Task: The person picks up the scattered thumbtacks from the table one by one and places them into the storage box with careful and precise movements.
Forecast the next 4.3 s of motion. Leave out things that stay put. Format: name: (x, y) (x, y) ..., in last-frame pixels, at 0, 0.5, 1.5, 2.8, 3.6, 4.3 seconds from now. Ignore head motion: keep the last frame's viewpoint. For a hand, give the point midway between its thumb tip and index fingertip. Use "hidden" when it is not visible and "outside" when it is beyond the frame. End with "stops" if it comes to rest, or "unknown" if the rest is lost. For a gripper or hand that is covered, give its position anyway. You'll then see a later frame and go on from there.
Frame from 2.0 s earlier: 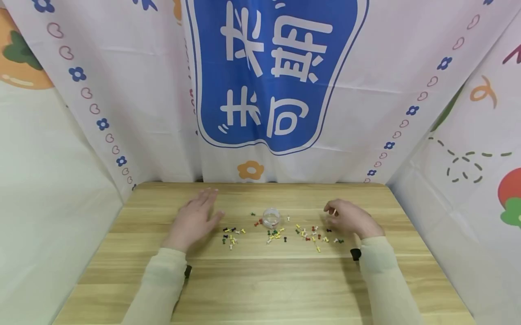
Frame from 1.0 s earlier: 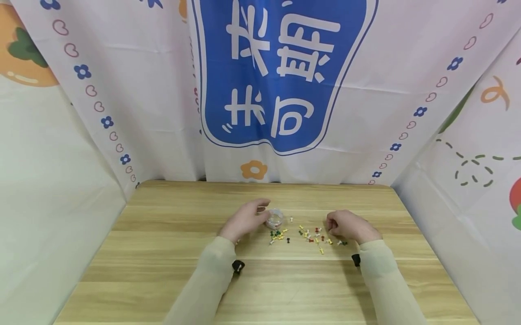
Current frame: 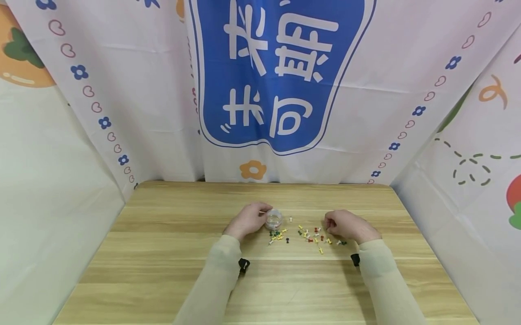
pale thumbtack: (326, 227) (321, 221) (299, 217) (277, 214) hidden hidden
right hand: (321, 230) (314, 224) (292, 217) (271, 217) (272, 211) (284, 218)

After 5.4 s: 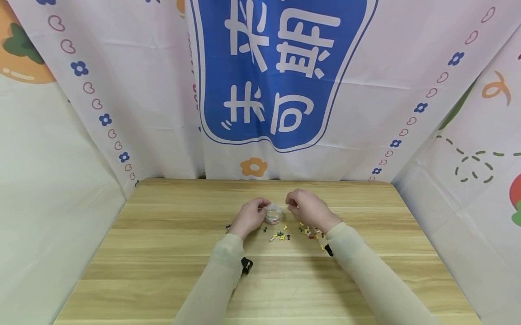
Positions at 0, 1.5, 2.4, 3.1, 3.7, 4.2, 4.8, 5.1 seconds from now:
yellow thumbtack: hidden hidden (298, 222) (293, 216) (283, 209) (278, 208) (277, 214) (277, 214)
right hand: (281, 207) (283, 215) (294, 225) (287, 218) (277, 210) (272, 208) (279, 208) (286, 209)

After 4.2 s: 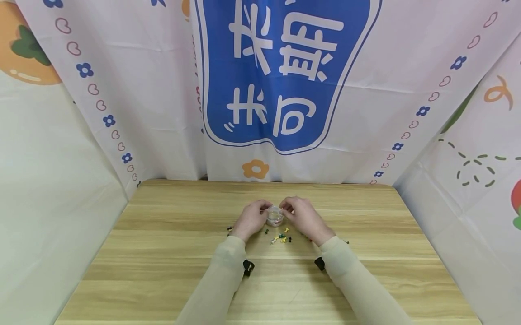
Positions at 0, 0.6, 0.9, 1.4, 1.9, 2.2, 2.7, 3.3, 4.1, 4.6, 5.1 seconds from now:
red thumbtack: hidden hidden hidden (317, 228) (317, 228) (317, 227) (315, 226) (301, 213) (285, 211) (280, 209) (274, 218)
right hand: (273, 210) (281, 210) (288, 211) (300, 214) (310, 224) (311, 229) (310, 228) (295, 217) (278, 212) (274, 211) (288, 215)

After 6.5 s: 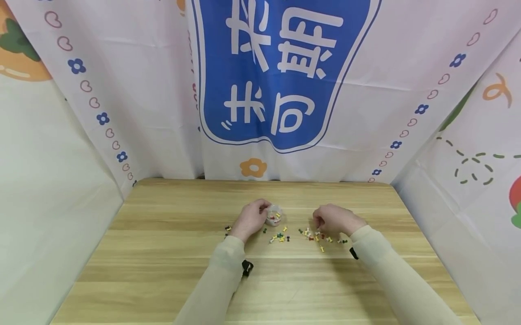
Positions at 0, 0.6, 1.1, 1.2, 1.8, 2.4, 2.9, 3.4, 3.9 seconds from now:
red thumbtack: (317, 227) (311, 222) (302, 214) (299, 213) (288, 209) (278, 209) (272, 212) (272, 212) hidden
right hand: (314, 229) (307, 225) (298, 217) (295, 215) (282, 210) (272, 211) (280, 213) (290, 217) (300, 223)

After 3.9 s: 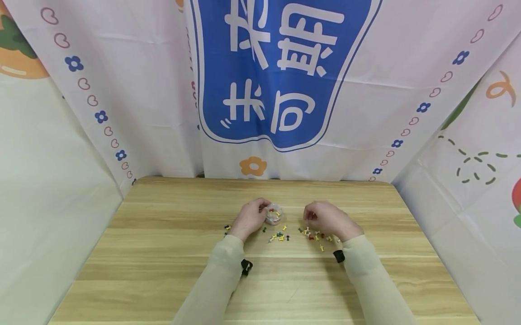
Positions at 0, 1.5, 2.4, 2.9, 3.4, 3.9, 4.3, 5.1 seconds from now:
small clear round storage box: (273, 214) (273, 214) (274, 214) (273, 214) (275, 214) (269, 219) (267, 223) (255, 204)
yellow thumbtack: hidden (304, 225) (287, 211) (280, 210) hidden hidden hidden hidden
left hand: (262, 206) (262, 206) (263, 206) (263, 206) (263, 206) (262, 211) (261, 214) (252, 201)
right hand: (299, 222) (298, 227) (280, 212) (273, 214) (278, 209) (288, 205) stops

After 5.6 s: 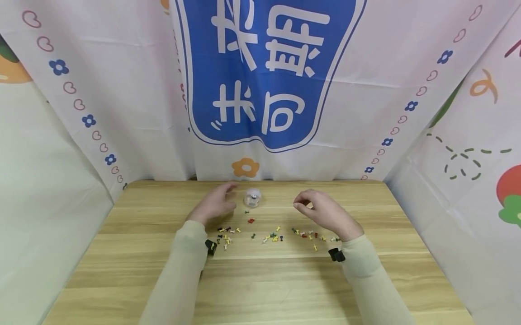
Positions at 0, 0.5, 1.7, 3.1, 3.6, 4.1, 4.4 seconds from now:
small clear round storage box: (253, 198) (256, 199) (253, 217) stops
white thumbtack: hidden hidden hidden (303, 228) (285, 220) (264, 215) (259, 213)
left hand: (232, 194) (254, 198) (249, 220) stops
right hand: (287, 206) (287, 207) (298, 220) (300, 230) (279, 220) (259, 216) (253, 216)

